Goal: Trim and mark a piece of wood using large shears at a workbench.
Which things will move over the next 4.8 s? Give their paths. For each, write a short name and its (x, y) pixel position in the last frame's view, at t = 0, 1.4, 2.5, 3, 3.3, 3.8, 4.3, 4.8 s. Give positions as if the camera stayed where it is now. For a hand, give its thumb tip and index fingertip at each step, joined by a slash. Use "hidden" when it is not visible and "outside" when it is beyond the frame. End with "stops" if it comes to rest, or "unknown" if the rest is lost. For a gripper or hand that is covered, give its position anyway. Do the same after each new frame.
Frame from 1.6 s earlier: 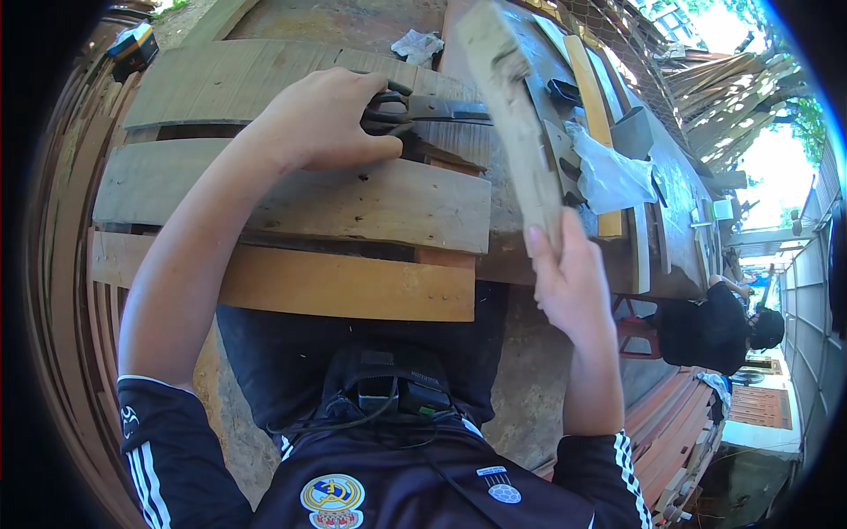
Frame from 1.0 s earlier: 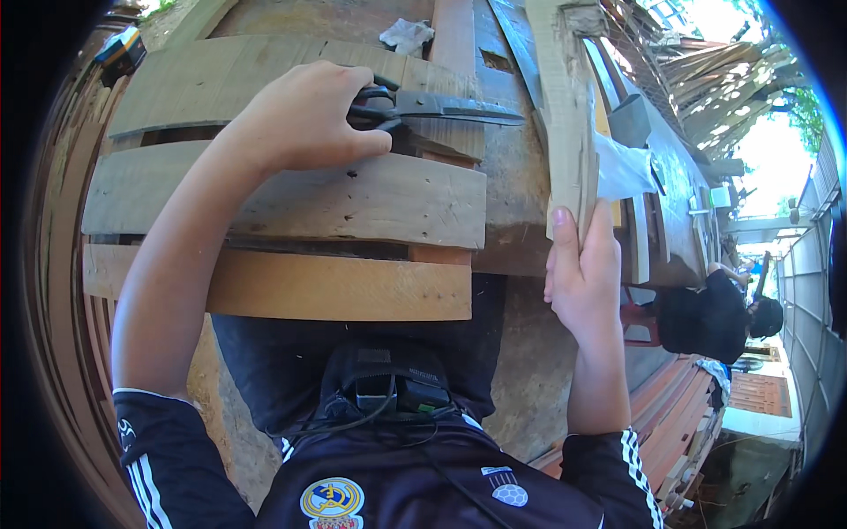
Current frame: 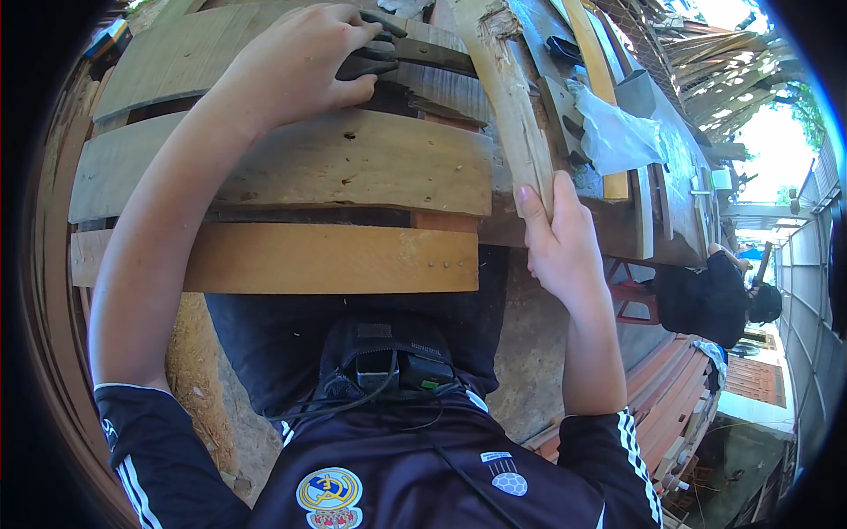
notched wooden stick: (512, 99) (549, 108) (767, 294) (555, 131) (768, 298) (554, 131) (591, 138) (672, 149)
large black-handled shears: (404, 50) (421, 48) (420, 58) (431, 58) (436, 67) (425, 59) (487, 76) (497, 78)
left hand: (365, 73)/(377, 24) (390, 62)/(358, 28) (361, 69)/(370, 25) (368, 68)/(373, 32) (349, 68)/(357, 40) (381, 87)/(372, 34) (382, 72)/(366, 22) (377, 74)/(362, 27)
right hand: (523, 191)/(542, 204) (549, 198)/(565, 217) (818, 266)/(793, 198) (564, 214)/(566, 221) (798, 273)/(781, 250) (556, 212)/(552, 224) (586, 196)/(564, 199) (656, 205)/(640, 221)

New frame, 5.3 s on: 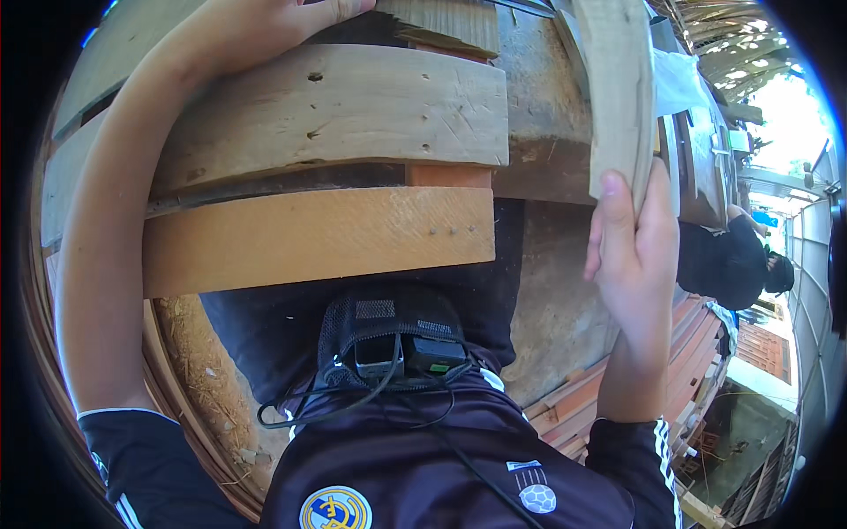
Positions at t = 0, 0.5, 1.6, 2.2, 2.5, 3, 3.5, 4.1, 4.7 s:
notched wooden stick: (619, 86) (802, 157) (561, 78) outside (606, 15) (599, 7) (612, 3) (612, 5) (637, 33)
large black-handled shears: (516, 4) hidden outside outside outside outside outside stops
left hand: (356, 3)/outside (356, 9)/outside (345, 21)/outside outside outside (490, 1)/(498, 3) (504, 35)/(506, 21) (529, 27)/(520, 26) (546, 15)/(528, 8)
right hand: (615, 171)/(607, 169) (753, 193)/(716, 186) (585, 182)/(600, 193) (575, 50)/(553, 60) (584, 60)/(555, 63) (581, 59)/(551, 62) (592, 70)/(559, 61) (589, 66)/(559, 59) (609, 83)/(574, 64)

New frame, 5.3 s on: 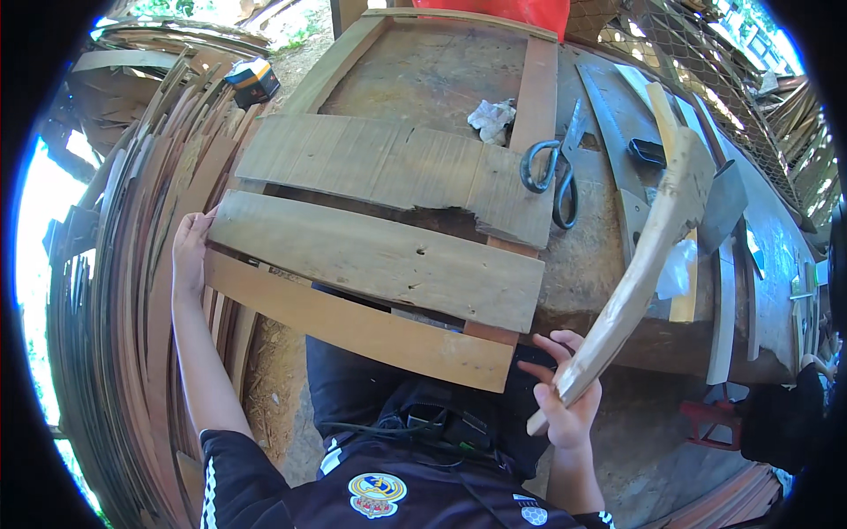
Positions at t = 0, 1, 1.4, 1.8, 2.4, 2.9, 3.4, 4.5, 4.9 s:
notched wooden stick: (655, 245) (643, 273) (696, 287) (692, 299) (697, 259) (491, 149) (498, 150) (483, 151) (492, 137)
slatted wooden frame: (397, 179) (407, 170) (449, 166) (463, 173) (449, 168) (447, 170) (436, 175) (428, 167) (428, 167)
small nail: hidden hidden (256, 253) (268, 225) (286, 187) hidden hidden (314, 152) (319, 144)
left hand: (201, 213)/(208, 218) (200, 227)/(211, 226) (241, 248)/(254, 246) (252, 185)/(264, 188) (275, 180)/(289, 186) (287, 138)/(305, 136) (288, 134)/(307, 133) (309, 148)/(306, 150) (319, 153)/(316, 151)
right hand: (539, 385)/(563, 338) (550, 378)/(563, 366) (633, 352)/(638, 341) (630, 359)/(635, 339) (605, 328)/(618, 304) (476, 295)/(469, 242) (477, 294)/(474, 245) (471, 290)/(472, 253) (466, 274)/(483, 226)

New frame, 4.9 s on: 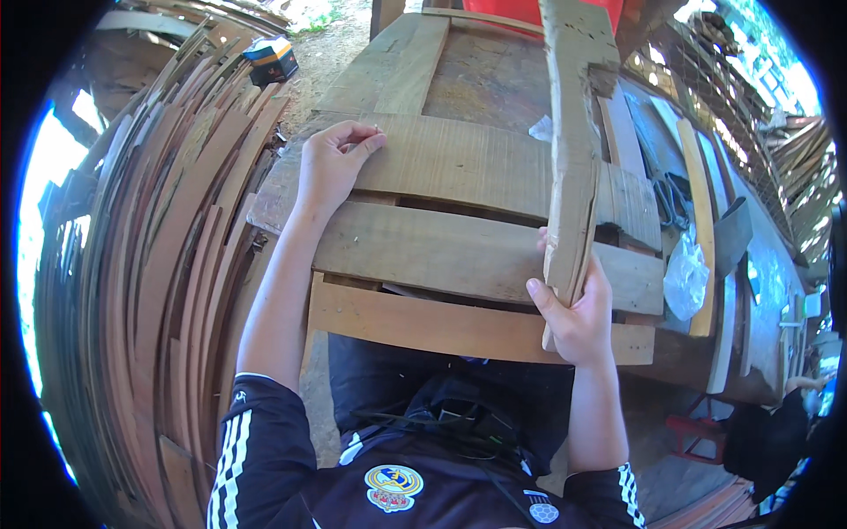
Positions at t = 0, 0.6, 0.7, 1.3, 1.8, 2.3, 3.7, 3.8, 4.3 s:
notched wooden stick: (576, 159) (420, 164) (427, 143) (427, 153) (472, 139) (423, 175) (532, 82) (502, 125) (410, 155)
small nail: (380, 131) (367, 135) (365, 135) (363, 137) (364, 135) hidden (358, 150) stops
left hand: (379, 140)/(375, 137) (390, 140)/(383, 136) (391, 138)/(384, 134) (388, 138)/(382, 134) (385, 139)/(378, 137) (374, 136)/(363, 115) (361, 151)/(364, 160) (362, 149)/(365, 158) (355, 150)/(357, 172)
right hand: (538, 279)/(555, 237) (461, 262)/(469, 176) (463, 256)/(468, 164) (467, 261)/(469, 173) (470, 242)/(496, 151) (460, 271)/(475, 190) (481, 274)/(481, 200) (468, 277)/(464, 203) (468, 258)/(473, 182)

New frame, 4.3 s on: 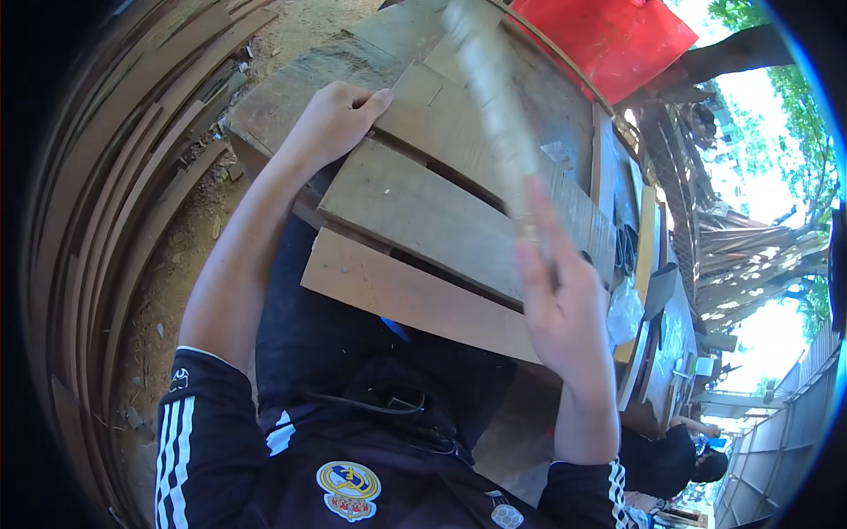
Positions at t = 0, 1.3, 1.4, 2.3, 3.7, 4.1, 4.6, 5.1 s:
notched wooden stick: (500, 126) (541, 190) (710, 255) (494, 196) (559, 136) (583, 141) (501, 170) (516, 153)
left hand: (394, 84)/(372, 107) (329, 254)/(342, 254) (336, 251)/(348, 252) (334, 255)/(349, 248) (349, 275)/(352, 245) (348, 281)/(349, 245) (339, 274)/(345, 243) (339, 268)/(346, 235)
right hand: (523, 248)/(545, 180) (528, 267)/(573, 167) (633, 283)/(630, 219) (518, 243)/(512, 200) (633, 217)/(624, 201) (597, 252)/(617, 220) (529, 277)/(541, 256) (533, 256)/(545, 265)

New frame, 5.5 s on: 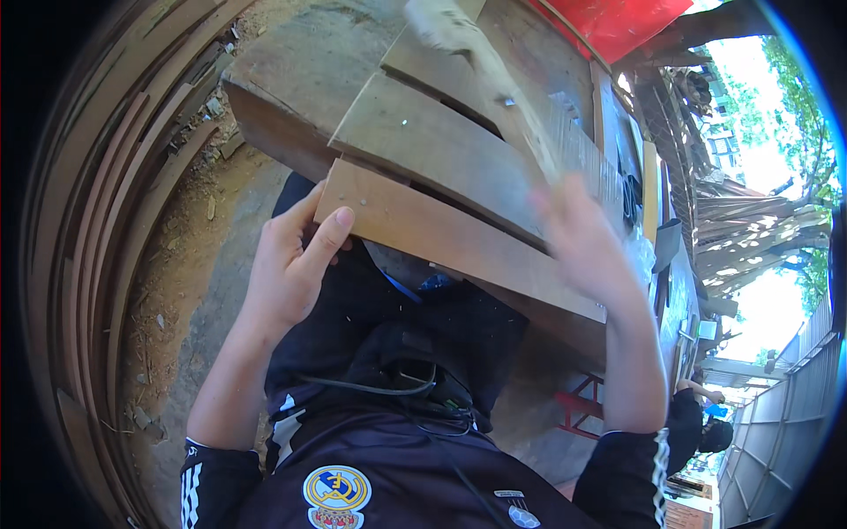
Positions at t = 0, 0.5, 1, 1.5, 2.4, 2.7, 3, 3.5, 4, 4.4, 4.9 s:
notched wooden stick: (510, 106) (608, 104) (514, 114) (509, 132) (636, 176) (689, 187) (656, 246) (659, 323) (641, 291) (634, 288) (610, 247)
large black-handled shears: (630, 188) (630, 188) (630, 188) (630, 188) (630, 188) (630, 188) (630, 188) (630, 188) (643, 177) (651, 146) (523, 136)
slatted wooden frame: (492, 103) (490, 100) (481, 102) (471, 121) (420, 104) (439, 107) (447, 114) stops
left hand: (351, 211)/(350, 186) (343, 213)/(346, 188) (344, 220)/(347, 193) (305, 205)/(320, 215) (302, 215)/(318, 234) (317, 216)/(271, 166) (556, 205)/(553, 181) (613, 207)/(625, 195) (618, 188)/(621, 178) (631, 113)/(628, 102) (441, 194)/(423, 147)
right hand: (540, 203)/(565, 209) (594, 173)/(598, 196) (541, 205)/(560, 216) (515, 208)/(515, 226) (668, 186)/(605, 177) (711, 217)/(661, 136) (612, 317)/(619, 284) (607, 354)/(609, 355) (594, 337)/(600, 334) (580, 346)/(589, 336) (566, 335)/(574, 319)

